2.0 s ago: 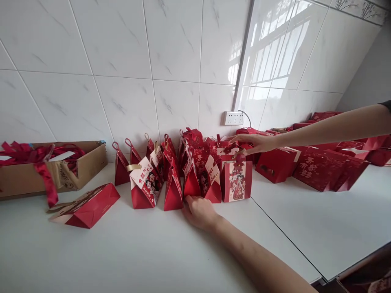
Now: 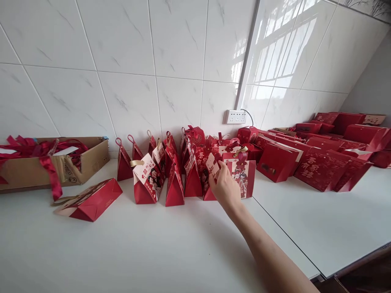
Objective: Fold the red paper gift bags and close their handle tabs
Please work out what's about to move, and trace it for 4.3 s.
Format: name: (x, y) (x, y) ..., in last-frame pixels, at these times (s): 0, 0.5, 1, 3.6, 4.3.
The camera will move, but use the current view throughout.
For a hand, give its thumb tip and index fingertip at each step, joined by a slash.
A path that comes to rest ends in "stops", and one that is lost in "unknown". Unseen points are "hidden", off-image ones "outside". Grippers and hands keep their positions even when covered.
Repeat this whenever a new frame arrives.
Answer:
red gift bag with cartoon couple faces: (211, 177) (216, 170) (198, 178) (191, 192) (184, 184)
right hand: (213, 174)/(217, 167) (227, 167)/(224, 173) (225, 170)/(217, 173) (202, 183)/(197, 188) (210, 179)/(205, 179)

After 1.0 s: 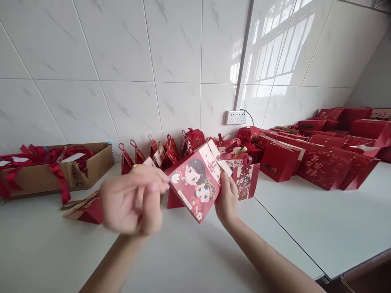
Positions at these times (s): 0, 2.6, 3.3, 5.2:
red gift bag with cartoon couple faces: (197, 181) (193, 191) (186, 184) (204, 192)
left hand: (152, 184)/(142, 174) (186, 223)/(170, 194) (190, 217)/(198, 207) (173, 205)/(190, 193)
right hand: (224, 171)/(216, 175) (201, 185)/(197, 191) (208, 181)/(204, 181) unknown

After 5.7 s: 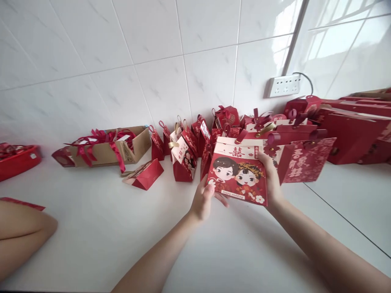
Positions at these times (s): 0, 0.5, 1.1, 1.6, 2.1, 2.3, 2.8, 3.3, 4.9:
red gift bag with cartoon couple faces: (241, 169) (237, 169) (238, 170) (237, 168) (220, 171) (217, 170) (215, 170) (237, 200) hidden
left hand: (214, 182)/(226, 172) (207, 177)/(225, 182) (216, 194)/(213, 164) (207, 181)/(211, 167) (189, 163)/(199, 160) (189, 163)/(197, 160) (183, 163)/(193, 156) (209, 182)/(205, 169) (241, 205)/(233, 202)
right hand: (253, 151)/(248, 154) (256, 149)/(244, 153) (257, 151)/(248, 154) (257, 152)/(249, 153) (250, 156)/(238, 171) (242, 162)/(234, 167) (235, 179)/(233, 168) (304, 228)/(306, 217) unknown

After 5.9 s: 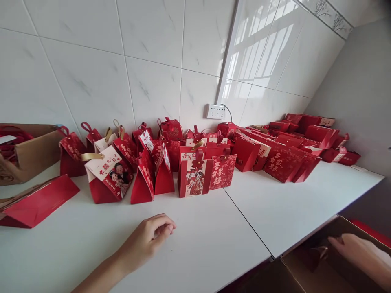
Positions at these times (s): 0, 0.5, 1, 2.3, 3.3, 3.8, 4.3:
red gift bag with bride and groom figures: (195, 176) (192, 177) (156, 242) (138, 235) (138, 234) (182, 191) (150, 180)
left hand: (174, 224)/(173, 236) (162, 217)/(164, 226) (146, 207)/(151, 189) (135, 204)/(131, 210) (136, 207)/(136, 187) (160, 232)/(155, 201) unknown
right hand: (322, 226)/(333, 237) (205, 162)/(199, 160) (186, 192)/(179, 206) (146, 210)/(152, 210) (151, 203)/(157, 209) (229, 177)/(211, 173) (173, 198)/(166, 199)

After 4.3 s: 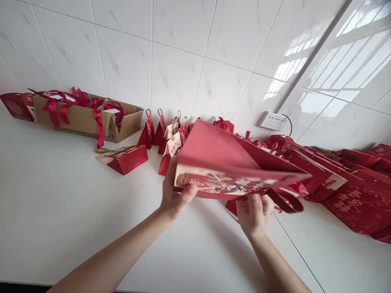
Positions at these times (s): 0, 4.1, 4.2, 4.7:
red gift box with ribbon bow: hidden (210, 214) (196, 211) (208, 200)
right hand: (248, 190)/(232, 188) (223, 230)/(207, 165) (212, 221)/(194, 175) (229, 177)/(222, 179)

